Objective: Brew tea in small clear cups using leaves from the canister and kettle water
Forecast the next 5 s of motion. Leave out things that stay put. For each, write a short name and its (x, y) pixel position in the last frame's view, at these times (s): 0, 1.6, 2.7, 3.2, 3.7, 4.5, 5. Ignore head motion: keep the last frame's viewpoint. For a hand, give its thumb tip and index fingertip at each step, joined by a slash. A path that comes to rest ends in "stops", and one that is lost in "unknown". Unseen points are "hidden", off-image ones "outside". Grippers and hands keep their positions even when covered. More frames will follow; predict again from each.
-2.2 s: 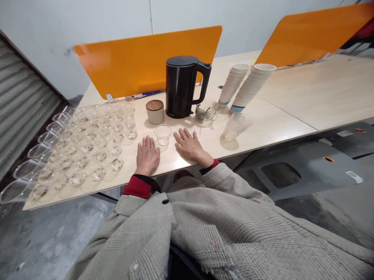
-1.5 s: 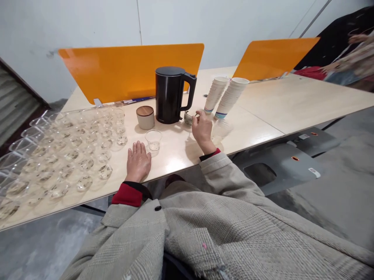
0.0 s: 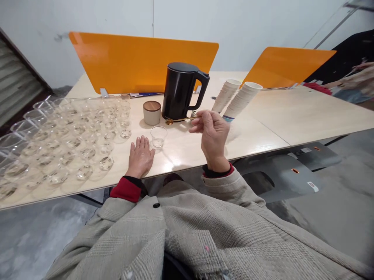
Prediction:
long gold spoon: (183, 119) (163, 134) (206, 117) stops
left hand: (152, 149)/(146, 138) (160, 144)/(154, 131) (159, 145)/(152, 133) (159, 145)/(152, 132) (159, 146)/(151, 132) (148, 146)/(145, 134) (152, 149)/(149, 139)
right hand: (208, 109)/(197, 115) (170, 127)/(168, 135) (219, 108)/(210, 114) (220, 103)/(211, 109) (208, 117)/(209, 112) (175, 137)/(172, 129) (170, 146)/(170, 136)

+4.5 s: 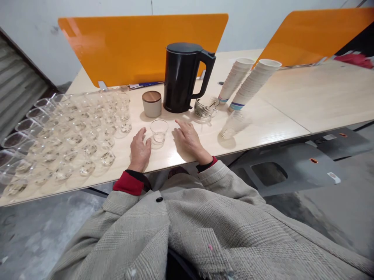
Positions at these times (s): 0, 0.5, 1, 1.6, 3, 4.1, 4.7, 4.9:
right hand: (177, 129)/(174, 121) (172, 139)/(172, 128) stops

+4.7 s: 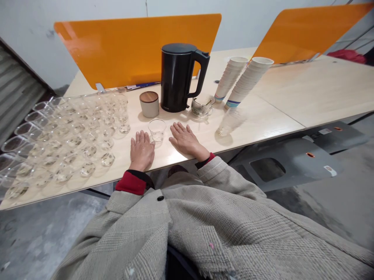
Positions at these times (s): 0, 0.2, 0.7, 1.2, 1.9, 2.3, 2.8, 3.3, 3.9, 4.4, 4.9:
small clear plastic cup: (157, 131) (157, 131) (157, 131) (157, 131) (157, 131) (157, 131) (157, 131) (157, 131) (155, 132) (130, 142) (122, 141)

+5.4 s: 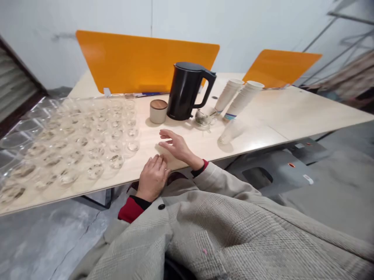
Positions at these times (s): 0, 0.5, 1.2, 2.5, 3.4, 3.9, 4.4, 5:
small clear plastic cup: (233, 130) (232, 130) (249, 116) (167, 133) stops
beige ceramic tea canister: (158, 114) (158, 114) (158, 114) (158, 114) (161, 106) (192, 132) (175, 154) (172, 153)
round wooden lid: (158, 104) (158, 104) (158, 104) (158, 104) (162, 96) (201, 121) (180, 146) (184, 140)
left hand: (167, 168)/(167, 160) (167, 167)/(167, 157) (168, 167)/(168, 158) (167, 168)/(167, 159) (167, 169)/(168, 159) (170, 167)/(166, 155) (179, 166)/(164, 145) (180, 163)/(164, 143)
right hand: (159, 143)/(158, 132) (237, 128)/(234, 129) (253, 111)/(247, 115) (172, 109)/(171, 106) (156, 103)/(161, 92) (189, 136)/(194, 112) (171, 162)/(174, 135) (173, 151)/(176, 132)

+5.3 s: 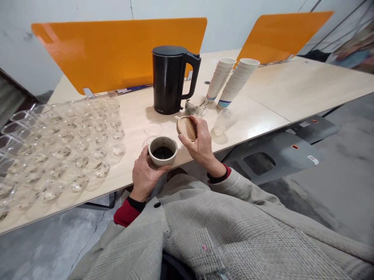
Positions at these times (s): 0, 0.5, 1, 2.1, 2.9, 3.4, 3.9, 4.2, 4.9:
long gold spoon: (201, 104) (201, 104) hidden (168, 147) (178, 116) (170, 119) (182, 111) (207, 92) hidden
right hand: (177, 137)/(186, 118) (193, 120)/(205, 107) unknown

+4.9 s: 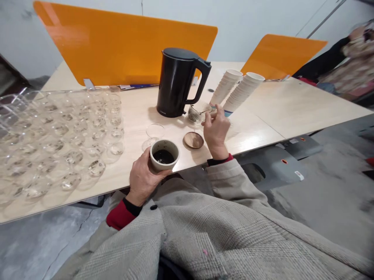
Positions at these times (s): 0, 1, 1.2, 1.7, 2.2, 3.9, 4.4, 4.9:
beige ceramic tea canister: (164, 156) (160, 161) (160, 162) (159, 160) (178, 119) (147, 112) stops
round wooden lid: (193, 141) (166, 154) (165, 155) (163, 155) (188, 106) (146, 102) stops
black electric kettle: (176, 82) (176, 82) (176, 82) (176, 82) (176, 82) hidden (178, 68) hidden
left hand: (171, 170)/(153, 146) (174, 170)/(156, 149) (173, 168)/(156, 149) (171, 169)/(154, 149) (173, 177)/(159, 153) (172, 173)/(162, 156) (171, 172)/(161, 156) (168, 168)/(159, 149)

